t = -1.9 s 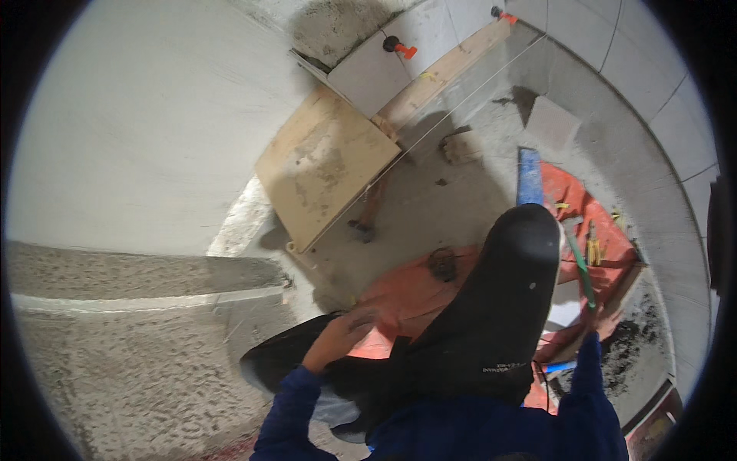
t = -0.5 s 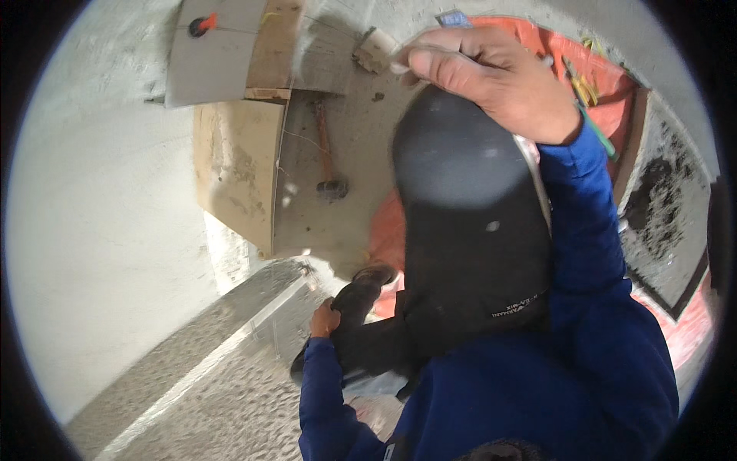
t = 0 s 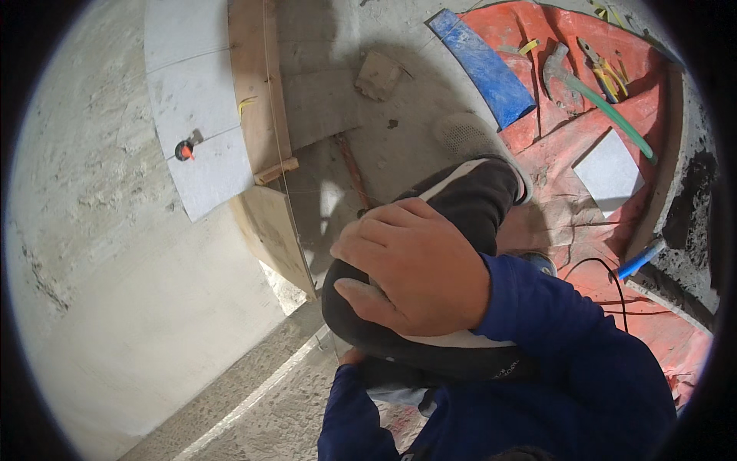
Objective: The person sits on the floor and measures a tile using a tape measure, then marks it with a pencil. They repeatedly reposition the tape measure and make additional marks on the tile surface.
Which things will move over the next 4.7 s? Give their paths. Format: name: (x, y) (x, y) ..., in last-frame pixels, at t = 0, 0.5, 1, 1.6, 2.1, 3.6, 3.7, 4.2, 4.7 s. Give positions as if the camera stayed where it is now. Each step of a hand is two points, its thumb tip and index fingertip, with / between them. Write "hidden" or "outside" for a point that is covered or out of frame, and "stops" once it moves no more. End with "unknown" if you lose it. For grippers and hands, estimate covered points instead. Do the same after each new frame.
left hand: (366, 343)/(361, 349) (379, 338)/(373, 344) (428, 297)/(422, 285) (419, 310)/(407, 292) (381, 281)/(364, 277) (313, 288)/(302, 284) (323, 284)/(309, 280) (327, 287)/(325, 280) (326, 290)/(326, 282)
right hand: (351, 296)/(345, 259) (371, 240)/(357, 213) (283, 255)/(276, 247) (281, 255)/(279, 246) (328, 270)/(333, 267) (320, 240)/(322, 242) stops

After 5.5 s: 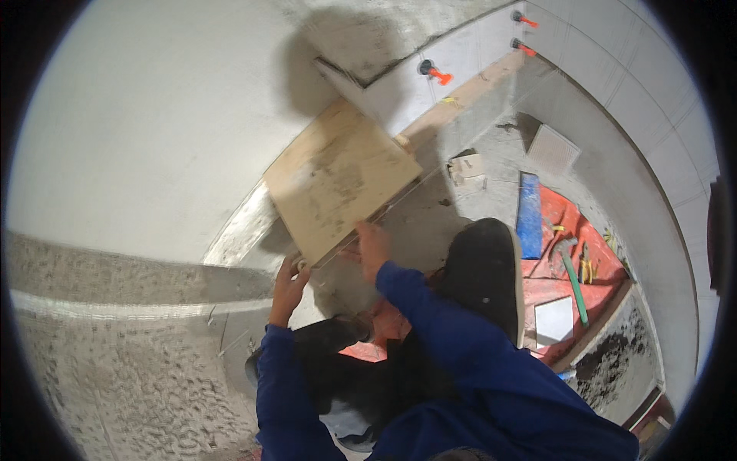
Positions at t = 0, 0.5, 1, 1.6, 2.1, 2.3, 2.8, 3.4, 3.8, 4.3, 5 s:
left hand: (307, 264)/(301, 252) (297, 227)/(294, 214) (296, 228)/(294, 213) (289, 237)/(284, 225) (301, 274)/(297, 249) (302, 273)/(300, 246) (295, 279)/(301, 258) (315, 274)/(308, 260) (314, 268)/(307, 256) stops

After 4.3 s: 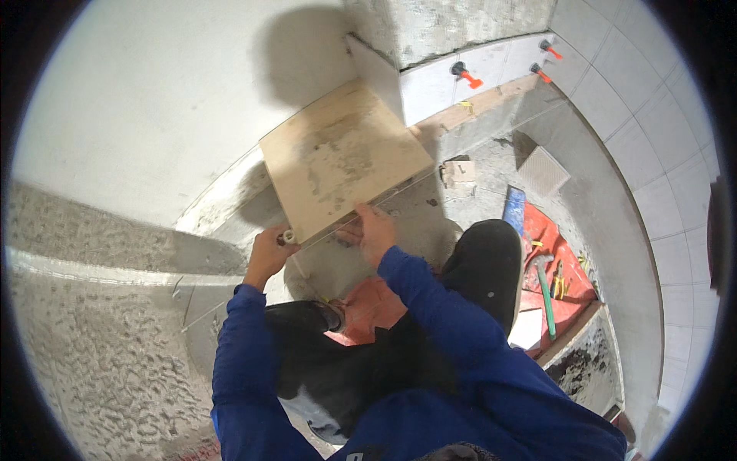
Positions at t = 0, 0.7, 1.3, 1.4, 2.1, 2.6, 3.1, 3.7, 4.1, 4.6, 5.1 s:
left hand: (298, 247)/(294, 230) (295, 245)/(291, 231) (298, 242)/(293, 227) (298, 243)/(292, 229) (297, 243)/(292, 227) (281, 241)/(266, 218) (318, 323)/(315, 306) (373, 340)/(380, 320) (377, 350)/(388, 339) (310, 276)/(314, 259) (347, 272)/(353, 257)
right hand: (359, 204)/(351, 206) (357, 198)/(350, 200) (366, 195)/(361, 195) (365, 195)/(359, 198) (352, 224)/(352, 232) (390, 299)/(391, 288) (398, 304)/(404, 294) (425, 302)/(434, 290) (437, 304)/(441, 292) (434, 294)/(428, 281) (435, 310)/(419, 292)

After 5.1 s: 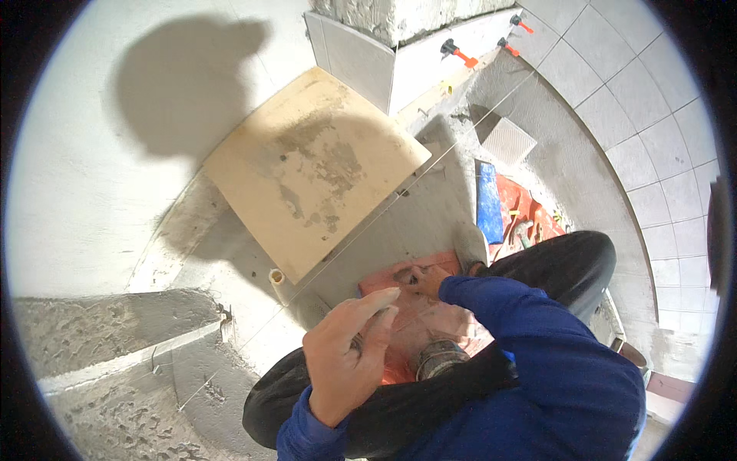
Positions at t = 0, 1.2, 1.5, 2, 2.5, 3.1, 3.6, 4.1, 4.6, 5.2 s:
black tape measure with green blade: (409, 277) (406, 270) (442, 272) (476, 292) (480, 298) (455, 274) (452, 277) (465, 279) (367, 268) (228, 310)
left hand: (385, 314)/(385, 293) (412, 295)/(395, 232) (457, 308)/(428, 222) (484, 334)/(461, 237) (492, 342)/(465, 241) (454, 265)/(432, 239) (411, 250)/(427, 251) (472, 321)/(449, 246) (340, 285)/(330, 243) (206, 297)/(205, 303)
right hand: (430, 302)/(408, 288) (440, 239)/(416, 239) (449, 276)/(436, 248) (472, 283)/(457, 265) (467, 281)/(454, 277) (464, 266)/(462, 264) (474, 284)/(471, 265) (474, 290)/(475, 278) (518, 155)/(509, 154) (488, 121)/(478, 122)

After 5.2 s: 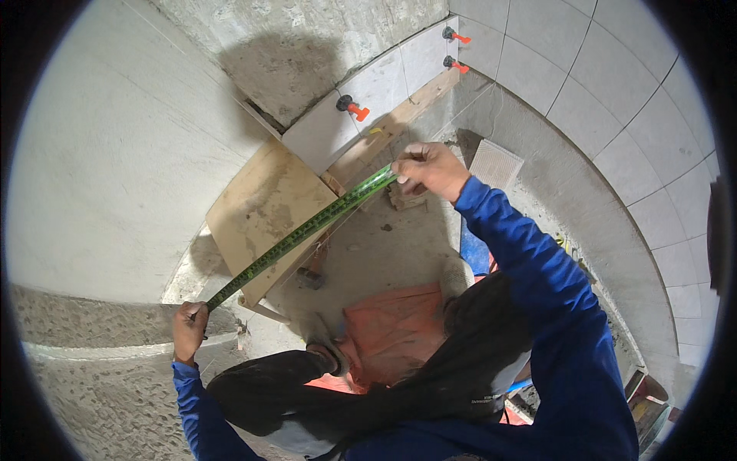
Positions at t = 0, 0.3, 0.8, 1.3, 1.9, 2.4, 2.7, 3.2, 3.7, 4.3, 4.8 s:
black tape measure with green blade: (195, 316) (188, 315) (199, 298) (204, 297) (210, 287) (224, 269) (234, 262) (238, 253) (241, 253) stops
left hand: (204, 310)/(204, 314) (193, 308)/(194, 312) (203, 294)/(203, 300) (208, 290)/(209, 290) (216, 281)/(214, 287) (230, 260)/(230, 266) (239, 250)/(240, 258) (244, 245)/(244, 248) (246, 245)/(244, 247) stops
right hand: (396, 166)/(397, 166) (405, 162)/(409, 156) (400, 193)/(398, 181) (409, 197)/(408, 183) (407, 201)/(403, 185) (424, 192)/(422, 180) (408, 190)/(404, 185) (406, 197)/(402, 186) (404, 199)/(402, 187) stops

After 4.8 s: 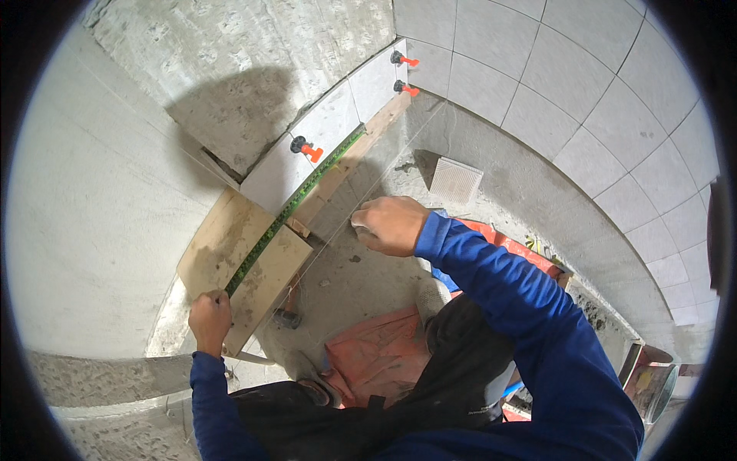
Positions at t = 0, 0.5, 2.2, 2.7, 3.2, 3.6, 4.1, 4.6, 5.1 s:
black tape measure with green blade: (219, 302) (219, 302) (214, 316) (213, 316) (216, 311) (213, 316) (213, 316) (211, 315) (212, 302)
short yellow pencil: hidden hidden hidden hidden hidden (293, 215) (416, 128) (405, 129) (389, 122)

